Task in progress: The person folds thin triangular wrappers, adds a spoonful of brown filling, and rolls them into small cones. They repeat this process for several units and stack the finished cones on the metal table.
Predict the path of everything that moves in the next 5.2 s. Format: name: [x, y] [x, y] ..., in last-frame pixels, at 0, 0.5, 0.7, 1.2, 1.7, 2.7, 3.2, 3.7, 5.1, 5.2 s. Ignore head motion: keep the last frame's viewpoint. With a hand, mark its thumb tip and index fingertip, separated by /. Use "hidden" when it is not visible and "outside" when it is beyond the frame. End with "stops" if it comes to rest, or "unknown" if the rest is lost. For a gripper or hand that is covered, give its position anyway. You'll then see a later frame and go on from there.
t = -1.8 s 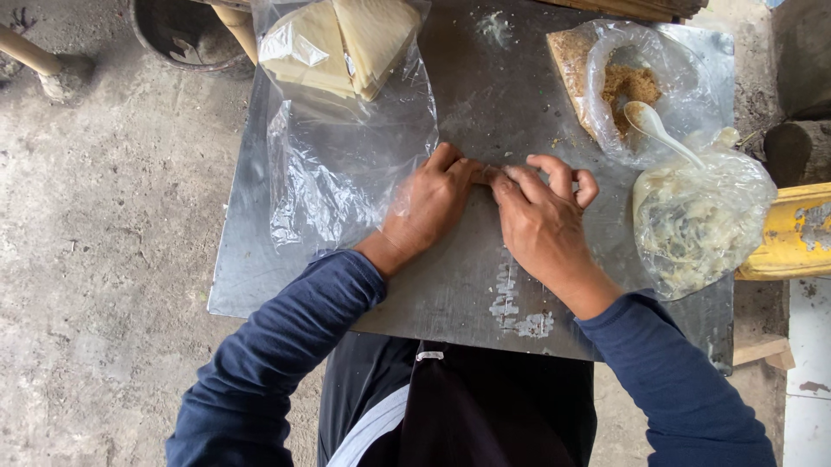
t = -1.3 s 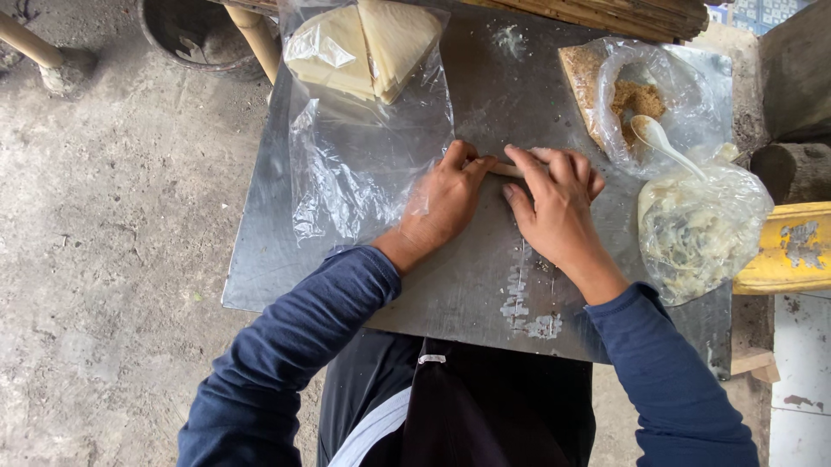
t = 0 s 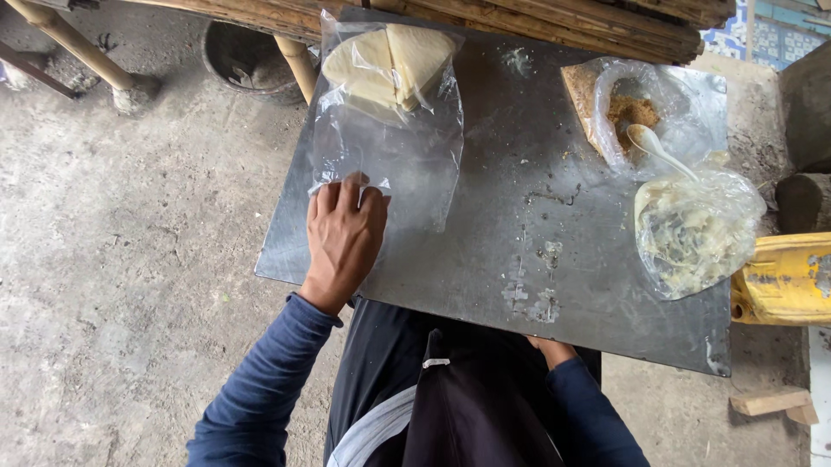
stack of triangular wrappers: hidden hidden [362, 56] [362, 56] [381, 144] [487, 112] [498, 119] [485, 94] [478, 112] [479, 113]
left hand: [383, 203]/[373, 196] [390, 121]/[386, 101] [380, 83]/[374, 66] [368, 76]/[368, 71] [353, 155]/[359, 144] [466, 72]/[474, 79] [454, 106]/[462, 101] [463, 110]/[479, 104] [473, 112]/[480, 112] [477, 114]/[482, 113]
right hand: [506, 306]/[497, 305] [505, 297]/[501, 297] [505, 301]/[503, 301] [507, 314]/[508, 314] [506, 347]/[501, 339] [465, 214]/[460, 199] [513, 110]/[513, 105] [485, 116]/[489, 90] [491, 120]/[494, 106] [496, 118]/[498, 106]

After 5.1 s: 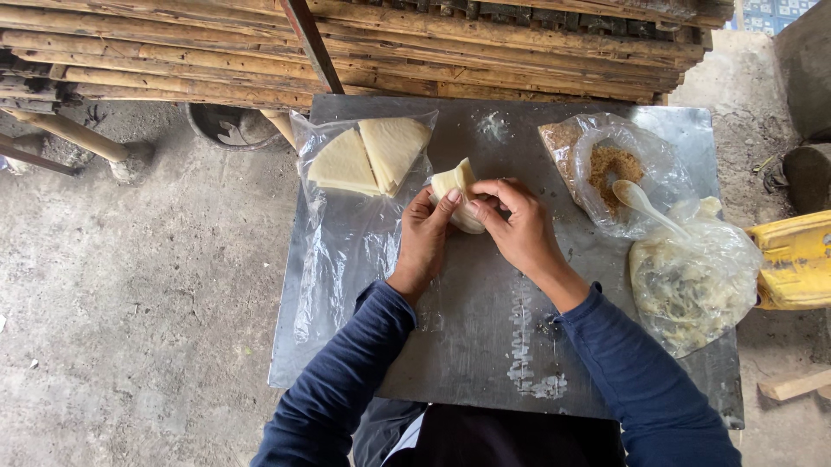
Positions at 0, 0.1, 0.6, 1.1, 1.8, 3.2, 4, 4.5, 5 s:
stack of triangular wrappers: [457, 193] [459, 194] [461, 204] [457, 203] [455, 202] [460, 214] [458, 212] [459, 206] [463, 208]
thin triangular wrapper: hidden hidden [474, 186] [507, 110] [481, 153] [485, 167] hidden hidden hidden
thin triangular wrapper: hidden hidden hidden hidden hidden [517, 116] [475, 158] stops
right hand: [472, 204]/[473, 188] [477, 200]/[477, 188] [479, 199]/[481, 192] [508, 132]/[507, 127] [484, 181]/[476, 169] [532, 126]/[531, 124] [481, 193]/[472, 177] [470, 209]/[468, 188] [473, 207]/[472, 187]

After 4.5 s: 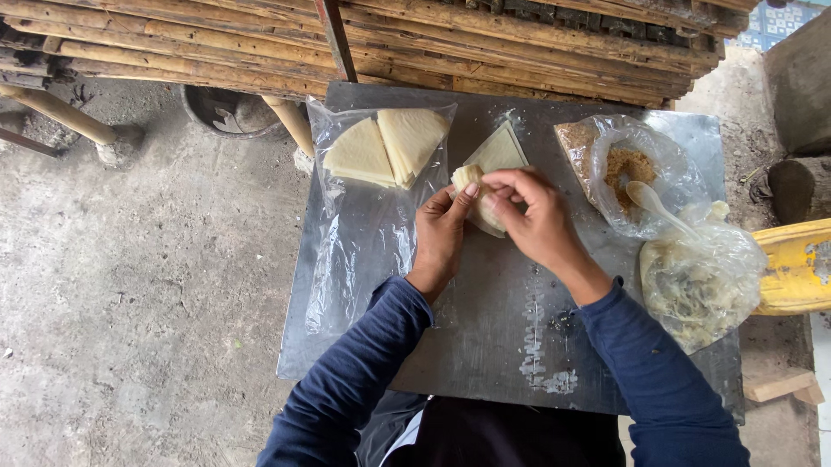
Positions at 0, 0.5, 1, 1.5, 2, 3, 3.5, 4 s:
thin triangular wrapper: hidden hidden hidden [492, 190] [566, 131] [497, 157] stops
left hand: [470, 187]/[477, 181] [473, 190]/[481, 183] [480, 194]/[481, 188] [484, 194]/[481, 189] [454, 184]/[454, 183] [453, 183]/[451, 180] [457, 186]/[470, 182] [474, 190]/[472, 184]
right hand: [489, 200]/[488, 179] [492, 198]/[493, 178] [491, 207]/[495, 189] [499, 192]/[499, 188] [577, 133]/[572, 123] [492, 195]/[483, 178] [475, 206]/[485, 174] [481, 206]/[486, 179]

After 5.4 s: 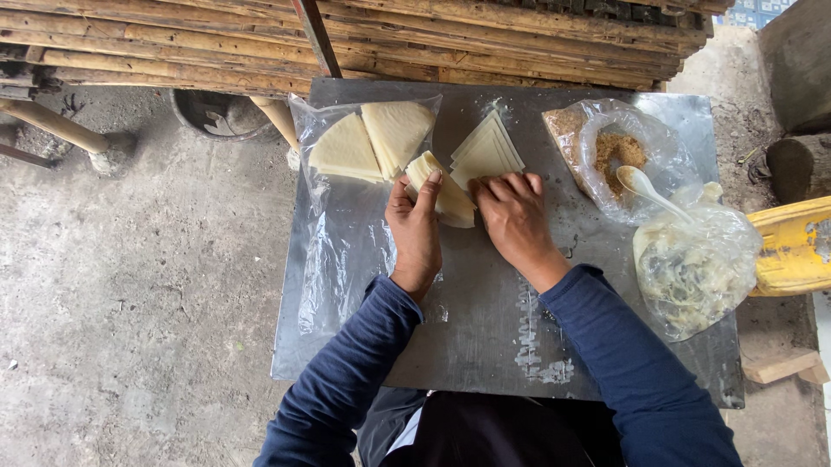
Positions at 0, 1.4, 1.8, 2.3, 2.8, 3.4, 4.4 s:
stack of triangular wrappers: [443, 189] [459, 195] [442, 187] [439, 187] [439, 188] [463, 186] [436, 182]
thin triangular wrapper: [487, 156] [488, 138] hidden hidden hidden hidden hidden
thin triangular wrapper: hidden [484, 175] [504, 149] [485, 164] [486, 167] [486, 148] hidden
left hand: [433, 176]/[430, 172] [445, 177]/[453, 180] [422, 171]/[428, 173] [418, 172]/[426, 173] [418, 172]/[425, 172] [450, 180]/[463, 175] [412, 166]/[421, 167]
right hand: [477, 197]/[471, 181] [491, 174]/[487, 169] [506, 164]/[506, 152] [474, 203]/[469, 189] [476, 210]/[470, 197] [470, 202]/[474, 172] [479, 202]/[475, 190]

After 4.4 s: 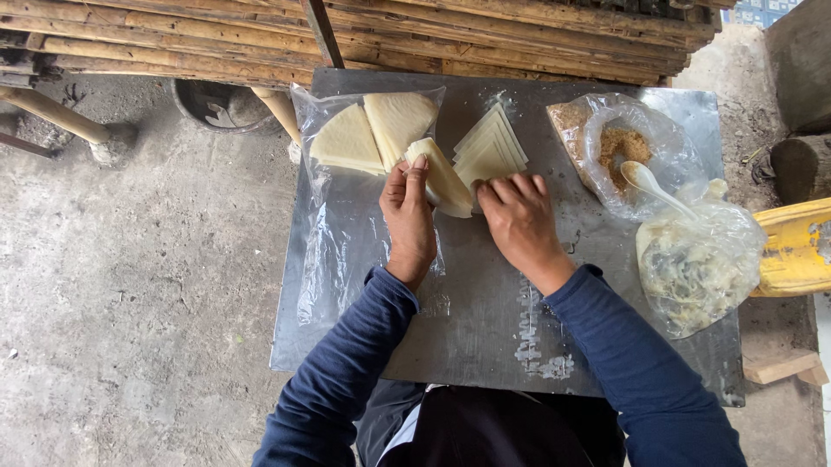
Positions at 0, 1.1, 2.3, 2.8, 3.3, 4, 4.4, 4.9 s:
stack of triangular wrappers: [441, 178] [438, 201] [466, 212] [462, 215] [427, 192] [430, 193] [441, 199] [465, 211]
thin triangular wrapper: hidden [512, 228] [547, 306] [547, 306] [547, 306] hidden hidden hidden
thin triangular wrapper: hidden hidden hidden [477, 195] [536, 159] [487, 191] [483, 202] hidden
left hand: [418, 161]/[427, 163] [422, 185]/[430, 184] [460, 202]/[463, 187] [459, 202]/[458, 190] [409, 175]/[412, 169] [417, 179]/[418, 173] [432, 187]/[432, 178] [457, 201]/[462, 187]
right hand: [485, 199]/[481, 187] [479, 226]/[473, 212] [486, 206]/[482, 193] [475, 213]/[479, 197] [523, 178]/[522, 173] [486, 230]/[474, 213] [494, 207]/[492, 196] [478, 223]/[482, 204]

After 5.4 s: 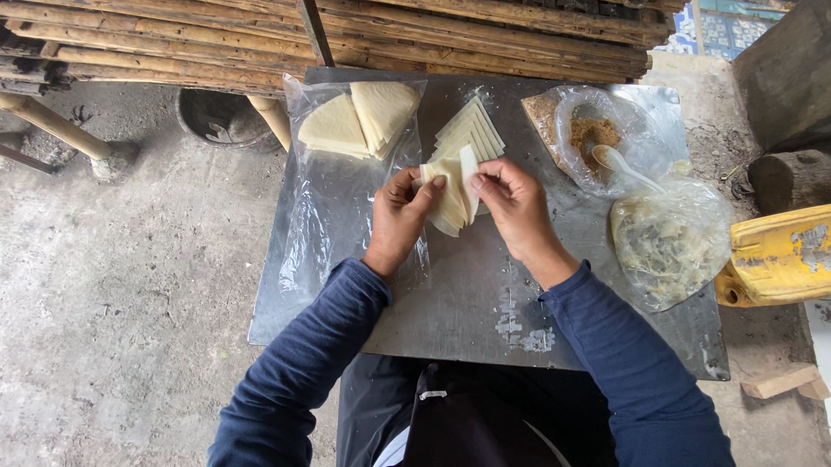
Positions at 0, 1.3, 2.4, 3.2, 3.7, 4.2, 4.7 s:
stack of triangular wrappers: [444, 196] [403, 166] [441, 193] [405, 170] [405, 171] [404, 170] [438, 191]
thin triangular wrapper: [470, 179] [456, 181] hidden [458, 199] hidden hidden hidden
thin triangular wrapper: hidden hidden hidden [513, 145] [454, 191] [452, 197] hidden
left hand: [439, 181]/[441, 178] [390, 153]/[392, 148] [443, 183]/[446, 173] [396, 155]/[398, 147] [393, 155]/[395, 146] [393, 156]/[395, 148] [437, 178]/[440, 169]
right hand: [474, 181]/[470, 178] [456, 218]/[449, 202] [453, 196]/[456, 178] [506, 161]/[505, 151] [449, 230]/[441, 212] [443, 237]/[433, 217] [446, 204]/[458, 173]

